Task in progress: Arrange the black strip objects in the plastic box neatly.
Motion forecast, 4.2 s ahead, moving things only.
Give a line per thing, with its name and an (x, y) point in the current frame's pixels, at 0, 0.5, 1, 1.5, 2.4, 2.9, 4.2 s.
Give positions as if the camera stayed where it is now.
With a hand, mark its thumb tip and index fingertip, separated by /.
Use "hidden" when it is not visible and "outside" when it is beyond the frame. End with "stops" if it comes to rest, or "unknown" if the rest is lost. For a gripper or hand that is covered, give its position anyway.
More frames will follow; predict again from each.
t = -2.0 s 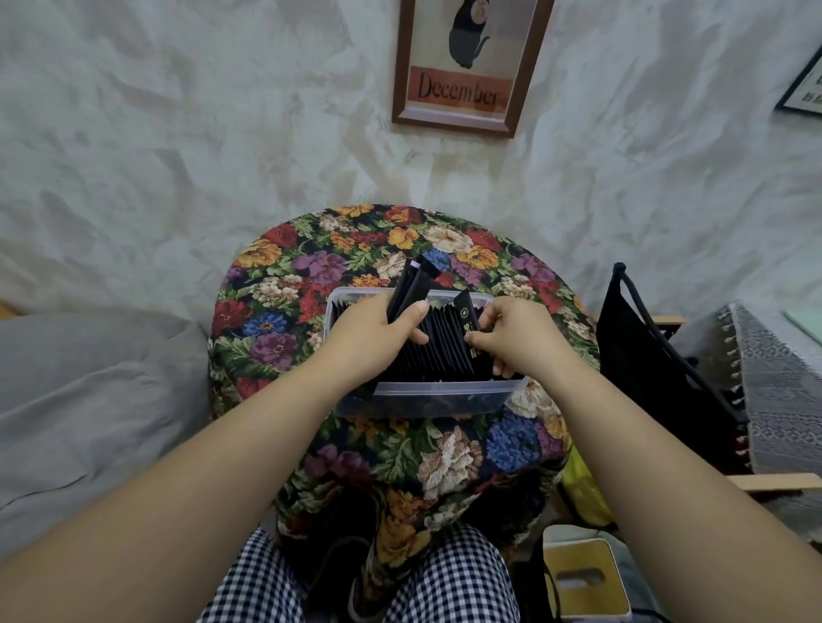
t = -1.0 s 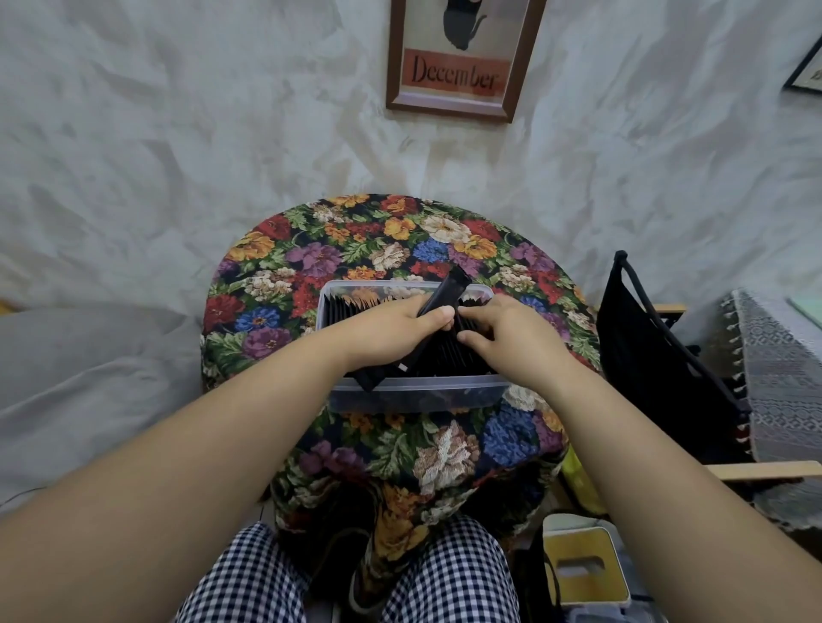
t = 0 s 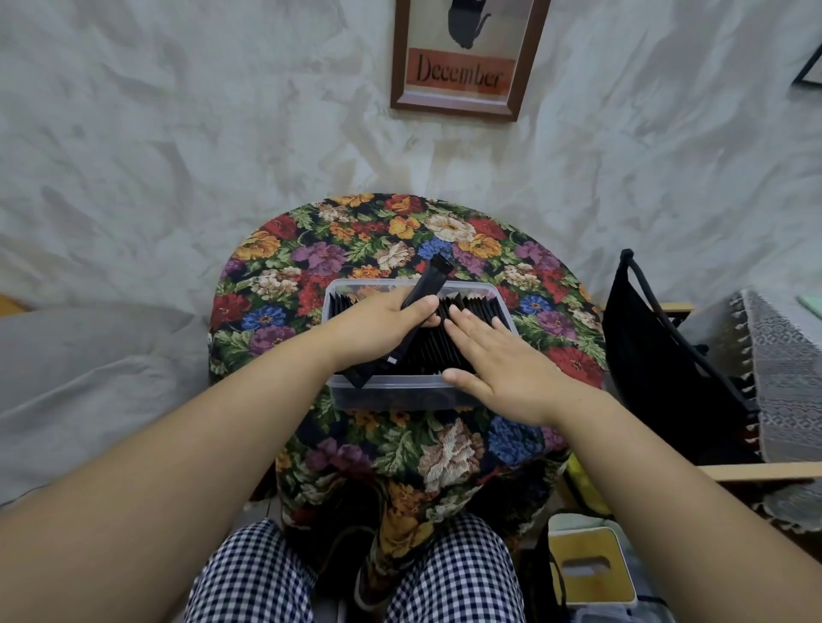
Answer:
black stick sachet: hidden hidden (432, 264) (450, 319) (425, 305) (413, 318) (415, 332)
black stick sachet: (403, 321) (361, 293) (336, 293) (350, 297) (372, 307) (363, 305) (367, 284)
left hand: (439, 290)/(443, 288) (387, 255)/(394, 276) (362, 263)/(360, 299) (375, 286)/(376, 289) (394, 304)/(401, 301) (387, 298)/(398, 308) (395, 269)/(390, 293)
right hand: (447, 374)/(441, 314) (413, 331)/(408, 317) (419, 312)/(435, 316) (447, 330)/(457, 309) (426, 317)/(439, 323) (414, 324)/(425, 324) (404, 330)/(402, 292)

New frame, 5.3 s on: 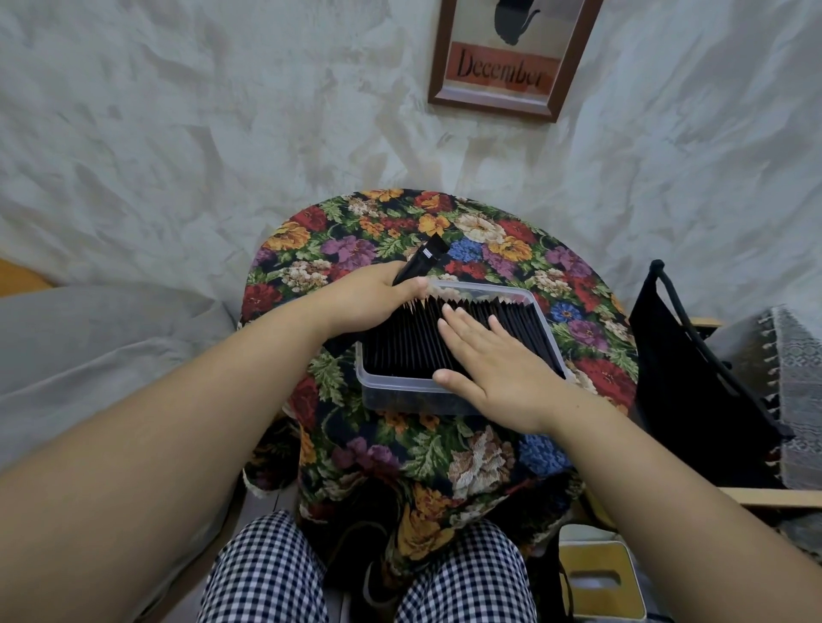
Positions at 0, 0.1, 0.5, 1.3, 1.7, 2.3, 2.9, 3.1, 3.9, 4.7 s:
black stick sachet: hidden hidden hidden (390, 277) (427, 309) (462, 290) (428, 314) (431, 315) (450, 287) (435, 289)
black stick sachet: (401, 281) (401, 279) (388, 273) (382, 267) (416, 268) (344, 296) (370, 309) (382, 295) (390, 305) (389, 313)
left hand: (429, 273)/(429, 287) (427, 270)/(428, 284) (414, 263)/(419, 272) (412, 248)/(418, 264) (427, 251)/(449, 273) (356, 257)/(370, 289) (386, 281)/(391, 306) (395, 272)/(403, 296) (412, 285)/(429, 284) (410, 294)/(431, 295)
right hand: (438, 374)/(436, 313) (439, 373)/(435, 314) (432, 381)/(427, 317) (424, 318)/(424, 310) (422, 314)/(427, 323) (459, 299)/(473, 302) (429, 321)/(440, 312) (433, 323)/(442, 309) (448, 304)/(461, 302) (432, 306)/(446, 301)

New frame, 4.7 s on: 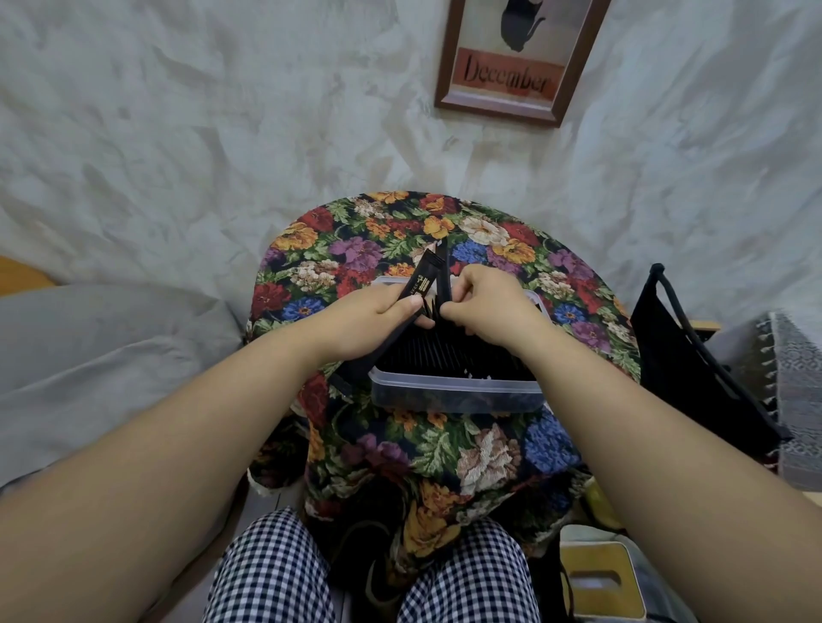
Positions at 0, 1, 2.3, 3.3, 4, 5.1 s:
black stick sachet: (444, 289) (448, 324) hidden hidden hidden hidden
black stick sachet: (401, 312) (400, 310) (396, 310) (410, 316) (404, 317) (413, 324)
left hand: (422, 293)/(441, 295) (419, 293)/(440, 290) (419, 290)/(435, 282) (425, 300)/(436, 322) (417, 300)/(427, 329) (429, 306)/(433, 335)
right hand: (441, 306)/(455, 301) (427, 337)/(424, 281) (430, 319)/(416, 278) (446, 373)/(432, 314) (441, 386)/(427, 322) (429, 390)/(426, 320)

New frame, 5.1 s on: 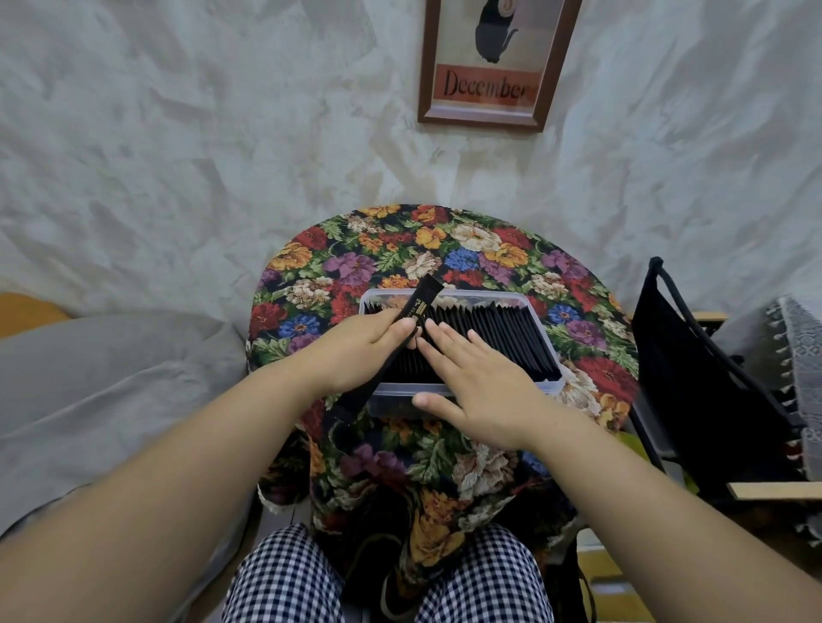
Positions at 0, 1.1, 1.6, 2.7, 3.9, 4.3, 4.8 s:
black stick sachet: hidden (536, 317) (529, 319) (537, 299) (504, 341) (503, 346) hidden
black stick sachet: (398, 334) (439, 290) (480, 331) (475, 322) stops
left hand: (413, 316)/(419, 344) (447, 278)/(459, 319) (491, 321)/(508, 327) (482, 328)/(500, 343) (479, 333)/(502, 336) stops
right hand: (415, 398)/(414, 329) (532, 317)/(541, 331) (522, 317)/(539, 328) (539, 303)/(544, 305) (492, 324)/(503, 330) (497, 338)/(494, 311) (500, 350)/(494, 324)

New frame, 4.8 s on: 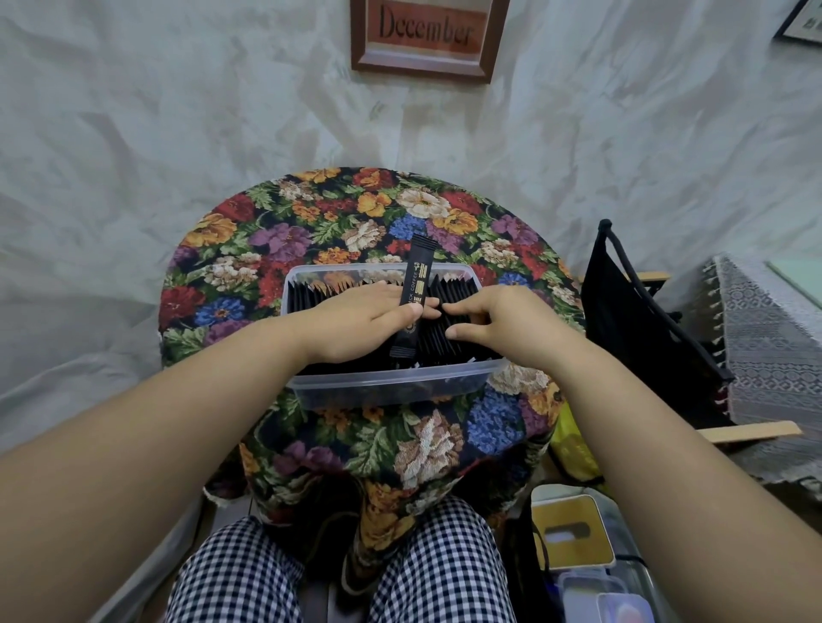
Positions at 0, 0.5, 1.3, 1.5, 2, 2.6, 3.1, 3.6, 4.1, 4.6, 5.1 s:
black stick sachet: (412, 298) (443, 286) (483, 295) (478, 295) (462, 305) (456, 306) (457, 309) (454, 310) (457, 321) hidden hidden
left hand: (419, 305)/(445, 311) (444, 307)/(433, 339) (429, 285)/(437, 245) (437, 322)/(455, 296) (440, 327)/(458, 304) (437, 328)/(449, 306) (439, 328)/(452, 307) (443, 332)/(451, 308) (441, 329)/(451, 309) (443, 294)/(448, 265) (445, 312)/(448, 278)
right hand: (442, 328)/(437, 299) (448, 257)/(471, 277) (486, 289)/(492, 297) (478, 289)/(486, 297) (464, 302)/(470, 303) (460, 314)/(470, 311) (459, 315)/(471, 311) (450, 312)/(446, 284) (444, 319)/(444, 284) (453, 331)/(445, 293) (448, 347)/(443, 295)

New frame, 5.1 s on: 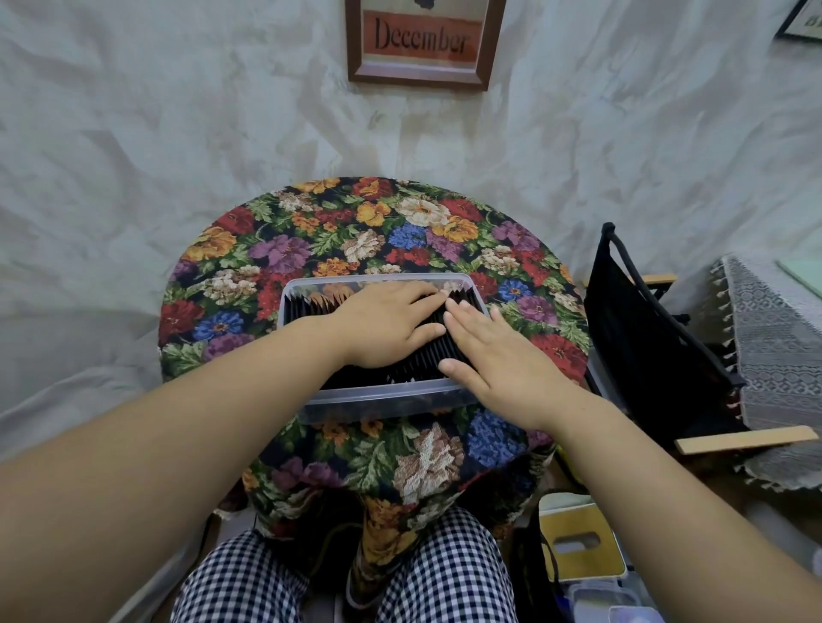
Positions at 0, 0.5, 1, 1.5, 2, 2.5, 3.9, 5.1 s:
clear plastic box of black sachets: (388, 347) (388, 347) (388, 347) (388, 347) (388, 347) (388, 347) (388, 347) (391, 232)
left hand: (443, 323)/(446, 288) (419, 318)/(422, 281) (386, 321)/(391, 278) (385, 337)/(390, 287) (380, 361)/(382, 305) (354, 367)/(337, 289) (360, 402)/(359, 308) (343, 229)/(325, 203)
right hand: (444, 361)/(441, 306) (439, 366)/(430, 303) (419, 375)/(409, 310) (407, 379)/(391, 318) (400, 391)/(378, 332) (396, 362)/(400, 298) (425, 359)/(435, 296) (446, 235)/(451, 215)

